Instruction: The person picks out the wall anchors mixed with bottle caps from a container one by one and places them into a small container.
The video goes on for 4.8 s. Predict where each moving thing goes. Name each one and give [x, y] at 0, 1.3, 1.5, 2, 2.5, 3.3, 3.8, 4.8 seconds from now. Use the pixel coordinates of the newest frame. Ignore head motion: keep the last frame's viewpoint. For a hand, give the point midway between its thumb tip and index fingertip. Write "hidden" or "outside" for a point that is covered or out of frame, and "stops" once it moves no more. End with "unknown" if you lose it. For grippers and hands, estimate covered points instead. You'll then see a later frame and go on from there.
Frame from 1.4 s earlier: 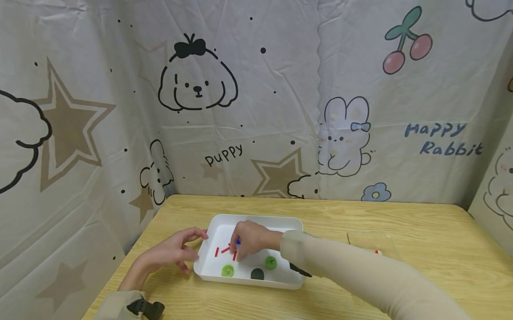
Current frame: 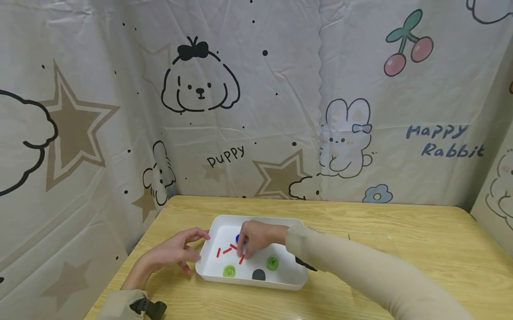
red wall anchor: [242, 260] [242, 260] [240, 257] [242, 251] [255, 245] [276, 241] [288, 241] [322, 240]
right hand: [244, 254] [244, 253] [243, 252] [246, 246] [258, 241] [278, 238] [291, 237] [323, 237]

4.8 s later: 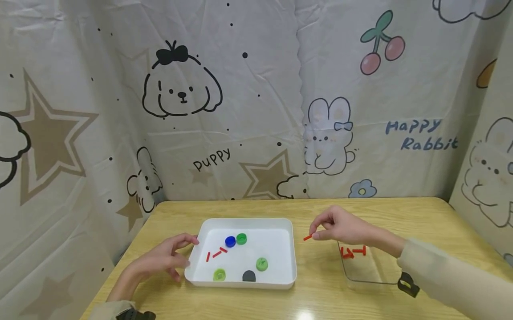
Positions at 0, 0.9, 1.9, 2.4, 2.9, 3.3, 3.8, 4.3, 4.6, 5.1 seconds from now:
red wall anchor: [308, 237] [351, 237] [359, 248] [359, 251] [361, 260] [361, 260] [361, 260] hidden hidden hidden
right hand: [309, 234] [352, 234] [358, 246] [358, 249] [348, 243] [326, 242] [290, 249] [266, 249] [254, 245] [237, 245]

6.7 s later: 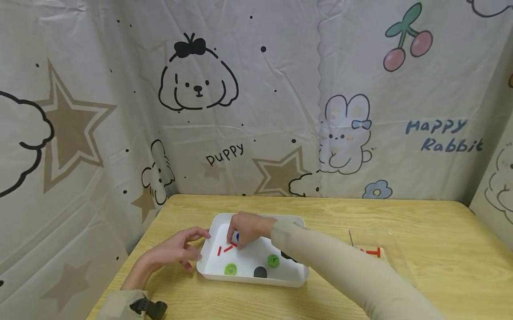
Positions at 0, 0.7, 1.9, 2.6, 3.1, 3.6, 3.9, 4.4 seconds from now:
red wall anchor: [234, 244] [235, 244] [246, 237] [259, 244] [271, 244] [287, 244] [296, 244] [311, 245]
right hand: [233, 243] [233, 243] [246, 237] [258, 244] [270, 245] [286, 245] [295, 244] [308, 244]

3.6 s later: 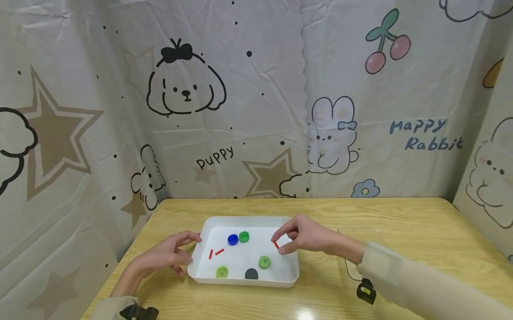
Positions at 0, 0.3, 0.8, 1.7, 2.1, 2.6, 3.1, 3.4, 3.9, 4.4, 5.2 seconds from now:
red wall anchor: [276, 244] [285, 244] [299, 245] [323, 244] [341, 242] [357, 247] [357, 253] [357, 254] [355, 259] [359, 267] [359, 267]
right hand: [275, 245] [284, 245] [297, 243] [320, 241] [337, 241] [353, 245] [353, 251] [352, 252] [351, 258] [352, 252] [323, 246]

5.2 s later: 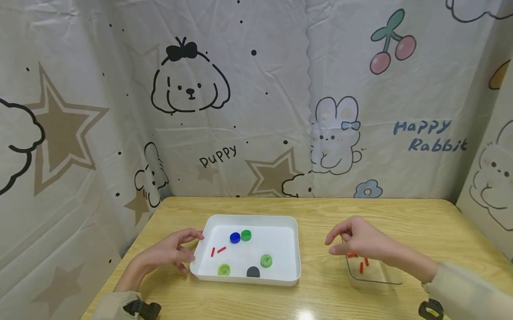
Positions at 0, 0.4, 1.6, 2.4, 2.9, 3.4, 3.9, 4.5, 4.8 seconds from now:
right hand: [326, 246] [308, 242] [259, 241] [231, 245] [225, 245] [224, 246] [227, 249] stops

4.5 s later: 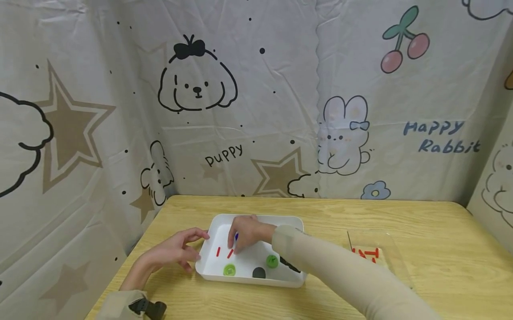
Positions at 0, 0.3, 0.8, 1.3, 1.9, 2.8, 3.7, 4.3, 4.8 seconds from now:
red wall anchor: [230, 254] [230, 255] [230, 254] [230, 254] [231, 247] [240, 244] [258, 241] [270, 242] [283, 245]
right hand: [234, 248] [233, 249] [234, 249] [234, 249] [237, 244] [245, 241] [263, 239] [275, 241] [287, 243]

